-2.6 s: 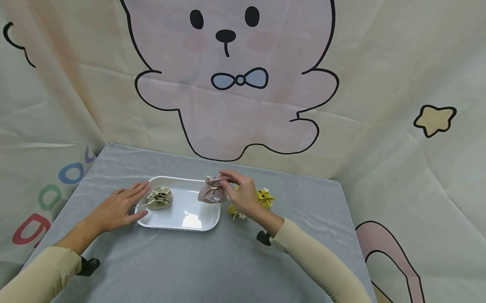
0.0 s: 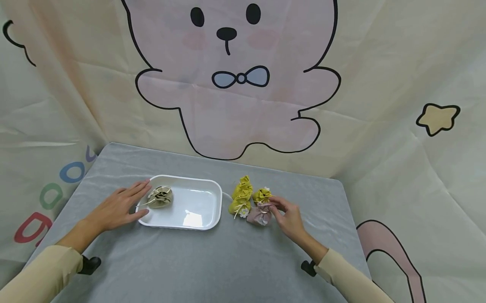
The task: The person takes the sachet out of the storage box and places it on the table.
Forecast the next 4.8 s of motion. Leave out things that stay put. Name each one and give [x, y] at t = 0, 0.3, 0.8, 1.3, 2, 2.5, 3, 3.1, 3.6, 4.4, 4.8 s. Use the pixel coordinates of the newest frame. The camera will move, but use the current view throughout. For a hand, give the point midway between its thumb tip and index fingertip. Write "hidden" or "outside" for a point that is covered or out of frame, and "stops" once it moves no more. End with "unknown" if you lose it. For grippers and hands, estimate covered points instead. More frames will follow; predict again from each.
right hand: [272, 204] [272, 205] [264, 200] [241, 191] [213, 189] [199, 189] [186, 188] [182, 189] [170, 192] [159, 196] [161, 195]

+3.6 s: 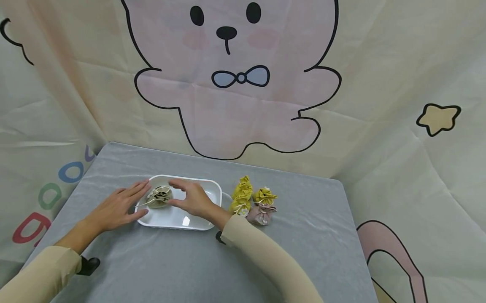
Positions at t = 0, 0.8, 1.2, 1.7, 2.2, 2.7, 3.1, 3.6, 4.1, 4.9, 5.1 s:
olive-beige drawstring sachet: [159, 197] [158, 197] [158, 199] [159, 200] [166, 203] [177, 200] [184, 193] [196, 185] [216, 175] [250, 164] [255, 167]
right hand: [170, 193] [159, 197] [161, 195] [161, 193] [166, 193] [176, 189] [184, 182] [197, 173] [220, 162] [258, 150] [263, 153]

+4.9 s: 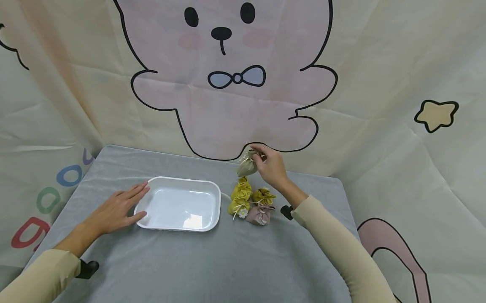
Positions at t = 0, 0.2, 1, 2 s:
olive-beige drawstring sachet: [248, 164] [253, 167] [262, 172] [261, 182]
right hand: [255, 150] [261, 153] [271, 160] [267, 174]

